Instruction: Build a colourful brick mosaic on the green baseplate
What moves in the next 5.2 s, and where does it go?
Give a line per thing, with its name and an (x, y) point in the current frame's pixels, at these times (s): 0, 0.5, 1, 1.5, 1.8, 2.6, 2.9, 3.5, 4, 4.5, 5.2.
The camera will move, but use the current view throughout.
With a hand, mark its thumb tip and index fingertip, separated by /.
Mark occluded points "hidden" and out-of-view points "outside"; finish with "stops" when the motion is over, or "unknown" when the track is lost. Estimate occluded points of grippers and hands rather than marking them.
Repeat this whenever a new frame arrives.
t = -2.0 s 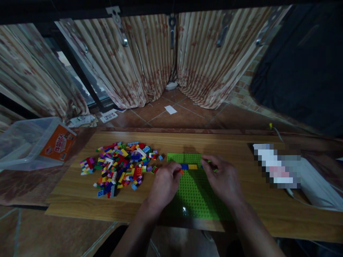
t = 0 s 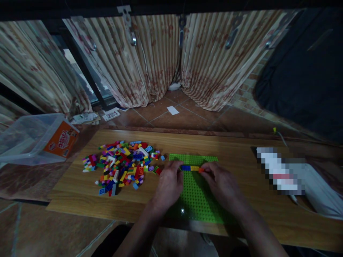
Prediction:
green baseplate: (197, 188) (197, 188) (197, 188) (197, 188) (195, 188) (193, 189) (194, 189) (194, 194) (195, 195) (193, 193) (196, 186)
yellow brick: (195, 168) (195, 168) (193, 168) (197, 166) (195, 168) (194, 167) (194, 168) (197, 173) (198, 175) (231, 163) (233, 168)
small orange brick: (201, 170) (194, 175) (192, 174) (197, 172) (196, 175) hidden hidden (222, 171) stops
left hand: (180, 172)/(186, 165) (184, 174)/(191, 166) (183, 173)/(189, 164) (178, 162)/(172, 152) (190, 168)/(189, 162) (187, 170)/(185, 164) (186, 170)/(185, 165) (190, 175)/(191, 170) (187, 179)/(188, 170) (186, 175)/(185, 167) (176, 170)/(170, 155)
right hand: (202, 172)/(200, 173) (199, 171)/(194, 167) (195, 170)/(190, 168) (199, 168)/(193, 165) (198, 170)/(192, 166) (208, 170)/(204, 167) (218, 167)/(216, 166) (194, 176)/(191, 173) (199, 179)/(196, 174) (231, 163)/(230, 163) (223, 173)/(219, 170)

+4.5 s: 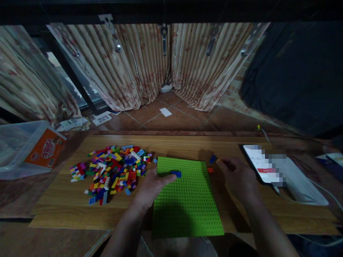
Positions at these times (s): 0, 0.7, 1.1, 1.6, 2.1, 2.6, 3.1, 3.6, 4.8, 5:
green baseplate: (185, 194) (188, 187) stops
yellow brick: (220, 161) (223, 166) (224, 169) stops
small orange brick: (211, 170) (212, 169) (189, 169) (183, 170) stops
dark blue brick: (213, 159) (213, 159) (213, 159) (213, 159) (213, 159) (213, 159) (213, 159) (212, 159) (188, 170) (189, 171)
left hand: (178, 177)/(176, 168) (169, 172)/(162, 157) (170, 174)/(169, 162) (175, 180)/(175, 166) (178, 181)/(179, 167) (183, 184)/(183, 170) (181, 183)/(184, 170) (174, 177)/(174, 160) (176, 184)/(181, 171) (176, 184)/(181, 172)
right hand: (220, 162)/(220, 161) (214, 172)/(210, 169) (192, 171)/(188, 169) (184, 172)/(180, 171) (186, 171)/(182, 169) (185, 170)/(180, 171) (184, 170)/(179, 172) (221, 160)/(211, 154) (191, 169)/(187, 170) (191, 172)/(187, 170)

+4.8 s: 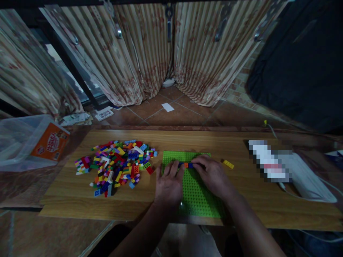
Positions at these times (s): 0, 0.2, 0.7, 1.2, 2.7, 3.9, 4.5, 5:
yellow brick: (228, 164) (228, 164) (228, 164) (228, 164) hidden (177, 168) stops
left hand: (179, 178)/(184, 166) (179, 178)/(184, 167) (180, 180)/(187, 165) (183, 182)/(189, 166) (179, 171)/(181, 156) (170, 166)/(171, 156) (172, 169)/(171, 155) (174, 171)/(172, 156)
right hand: (194, 164)/(190, 165) (194, 167)/(190, 164) (193, 166)/(189, 166) (194, 165)/(189, 165) (216, 159)/(215, 157) (176, 171)/(180, 170) (179, 171)/(177, 172) (180, 169)/(177, 171)

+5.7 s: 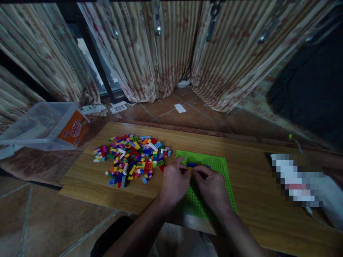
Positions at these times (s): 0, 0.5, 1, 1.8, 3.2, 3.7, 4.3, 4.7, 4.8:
left hand: (186, 172)/(185, 158) (185, 171)/(187, 159) (185, 170)/(187, 161) (187, 170)/(190, 166) (185, 174)/(191, 173) (185, 173)/(191, 171) (170, 158)/(175, 157) (151, 153)/(155, 142) (150, 156)/(155, 142)
right hand: (195, 171)/(191, 171) (194, 170)/(189, 171) (197, 169)/(193, 171) (214, 166)/(211, 167) (195, 175)/(191, 179) (193, 176)/(192, 178) stops

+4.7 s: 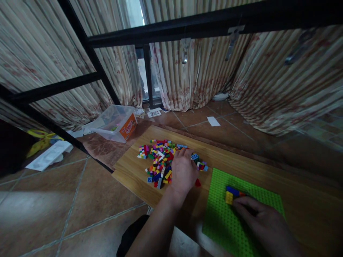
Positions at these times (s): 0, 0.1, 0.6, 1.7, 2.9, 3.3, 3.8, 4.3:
left hand: (190, 162)/(195, 152) (188, 164)/(194, 153) (195, 161)/(199, 158) (243, 192)/(239, 186) (190, 175)/(193, 170) (172, 158)/(177, 149) (168, 156)/(173, 149) (179, 164)/(189, 157)
right hand: (233, 202)/(232, 206) (233, 202)/(231, 205) (233, 202)/(231, 205) (235, 200)/(234, 191) (196, 184)/(195, 180) (199, 182)/(199, 179) (207, 179)/(203, 177) (209, 180)/(206, 179)

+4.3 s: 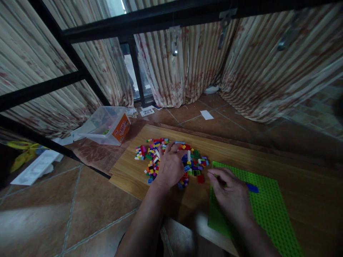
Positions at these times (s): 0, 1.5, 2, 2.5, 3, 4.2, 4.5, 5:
dark blue brick: hidden (234, 190) (231, 199) stops
left hand: (179, 162)/(188, 154) (237, 189)/(236, 191) (228, 195)/(232, 199) (230, 197)/(231, 200) (229, 197)/(231, 200) (228, 195)/(233, 203) (228, 195)/(230, 202) (227, 194)/(230, 201)
right hand: (211, 175)/(207, 174) (234, 197)/(232, 186) (234, 206)/(230, 195) (239, 207)/(236, 200) (241, 199)/(237, 204) (240, 197)/(236, 202) (240, 200)/(237, 205) (239, 202)/(236, 205)

